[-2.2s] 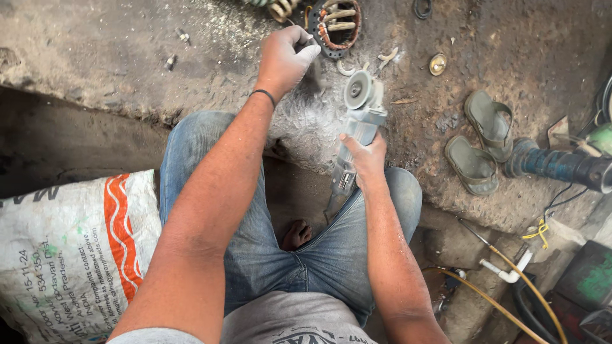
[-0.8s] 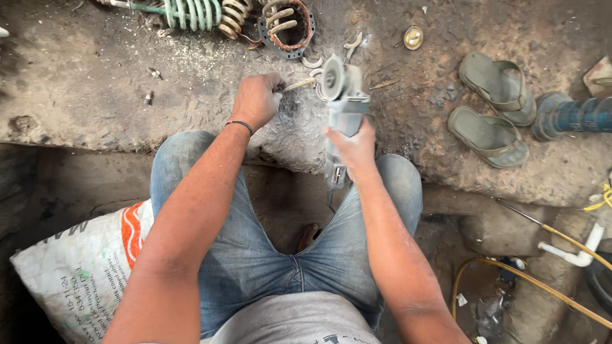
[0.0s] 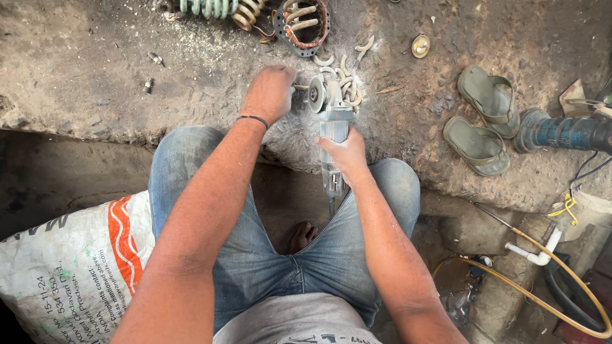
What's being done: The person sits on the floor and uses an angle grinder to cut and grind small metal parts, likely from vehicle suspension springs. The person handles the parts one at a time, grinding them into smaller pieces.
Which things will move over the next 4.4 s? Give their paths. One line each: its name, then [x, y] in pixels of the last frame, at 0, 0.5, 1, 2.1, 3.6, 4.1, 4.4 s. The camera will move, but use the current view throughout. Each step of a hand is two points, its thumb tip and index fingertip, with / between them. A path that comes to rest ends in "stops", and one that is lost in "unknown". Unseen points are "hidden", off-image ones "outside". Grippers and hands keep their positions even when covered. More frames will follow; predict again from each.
grey angle grinder: [334, 127] [333, 128] [330, 127] [334, 123] [334, 119] [354, 115] [390, 110]
short beige metal tube piece: [299, 87] [301, 87] [301, 87] [302, 82] [300, 84] [308, 84] [316, 86]
left hand: [282, 88]/[287, 83] [282, 91]/[289, 85] [285, 91]/[293, 84] [280, 88]/[287, 82] [287, 87]/[290, 77] [288, 85]/[288, 80] [302, 95]/[293, 95]
right hand: [319, 141]/[328, 131] [317, 140]/[327, 131] [315, 139]/[325, 130] [320, 136]/[330, 126] [319, 132]/[329, 120] [339, 123]/[349, 113] [374, 112]/[378, 109]

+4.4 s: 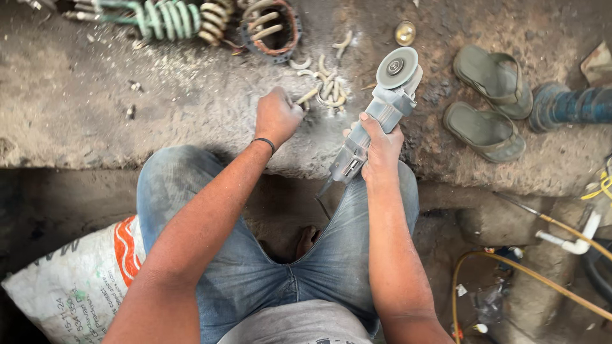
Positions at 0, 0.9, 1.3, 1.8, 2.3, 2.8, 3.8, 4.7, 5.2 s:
grey angle grinder: [381, 112] [374, 116] [331, 123] [317, 137] stops
short beige metal tube piece: [307, 96] [287, 97] [278, 97] stops
left hand: [294, 106]/[286, 107] [270, 98]/[261, 91] [266, 102]/[262, 96] [267, 107]/[268, 101] [266, 108]/[270, 101] [273, 106]/[268, 101] [274, 105]/[267, 102] [265, 105]/[268, 100] [263, 106]/[267, 101]
right hand: [364, 116]/[369, 112] [359, 119]/[365, 111] [316, 138]/[328, 124] [301, 148]/[311, 136] stops

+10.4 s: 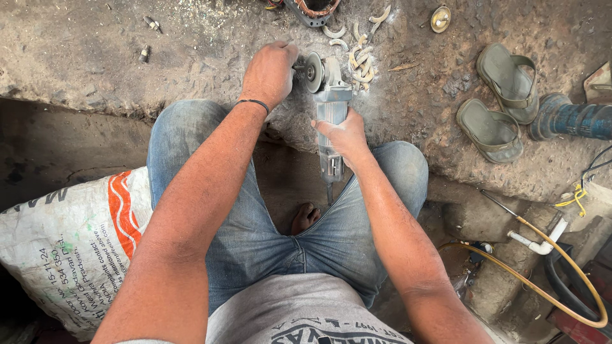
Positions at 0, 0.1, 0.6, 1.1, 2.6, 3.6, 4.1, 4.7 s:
grey angle grinder: [331, 112] [330, 112] [330, 111] [329, 111] [389, 100] [409, 102] [391, 107] [404, 107]
left hand: [284, 67]/[290, 61] [283, 66]/[289, 60] [277, 64]/[286, 53] [278, 66]/[286, 56] [293, 56]/[287, 56] [344, 92]/[345, 81] [344, 156]/[359, 126] [190, 76]/[176, 58]
right hand: [314, 124]/[324, 111] [315, 124]/[324, 113] [315, 121]/[325, 109] [315, 122]/[325, 111] [377, 103]/[380, 94] [402, 100]/[399, 93] [389, 96]/[382, 89] [407, 103]/[395, 95]

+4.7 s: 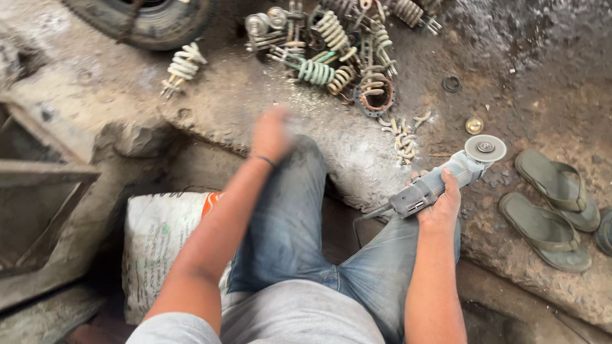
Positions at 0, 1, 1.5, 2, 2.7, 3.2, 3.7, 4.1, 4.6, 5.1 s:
whitish coiled heating element: [183, 68] [183, 68] [183, 68] [183, 68] [191, 47] [227, 55] [322, 113] [380, 120] stops
left hand: [292, 126]/[288, 116] [293, 116]/[290, 115] [408, 136]/[412, 129] [382, 154]/[378, 151] [206, 67]/[171, 43] [240, 52]/[240, 58] [327, 102]/[334, 112] [378, 145]/[382, 151] [395, 212]/[404, 198] [366, 153]/[384, 149]
right hand: [445, 172]/[439, 170] [461, 176]/[448, 172] [459, 174]/[447, 171] [455, 177]/[441, 172] [462, 176]/[446, 172] [453, 168]/[442, 169] [453, 171]/[440, 169] [451, 173]/[439, 171] [449, 172]/[438, 171] [436, 173]/[434, 174]

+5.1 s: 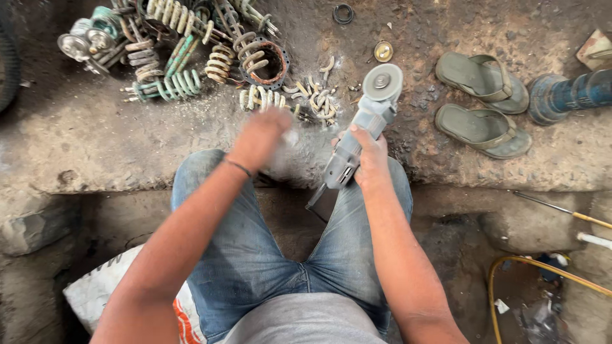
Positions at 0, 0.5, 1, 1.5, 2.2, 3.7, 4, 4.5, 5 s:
grey angle grinder: [361, 127] [348, 136] [336, 140] [331, 137] [331, 138] [338, 135] stops
whitish coiled heating element: [269, 100] [275, 108] [273, 106] [269, 105] [273, 107] [282, 101] stops
left hand: [277, 134]/[293, 121] [275, 112]/[285, 105] [273, 108]/[281, 98] [275, 110]/[283, 98] [277, 115]/[285, 98] [282, 108]/[287, 89] stops
right hand: [352, 127]/[353, 125] [337, 140]/[344, 133] [322, 148]/[331, 136] [317, 147]/[328, 137] [319, 148]/[328, 138] [323, 145]/[333, 137] stops

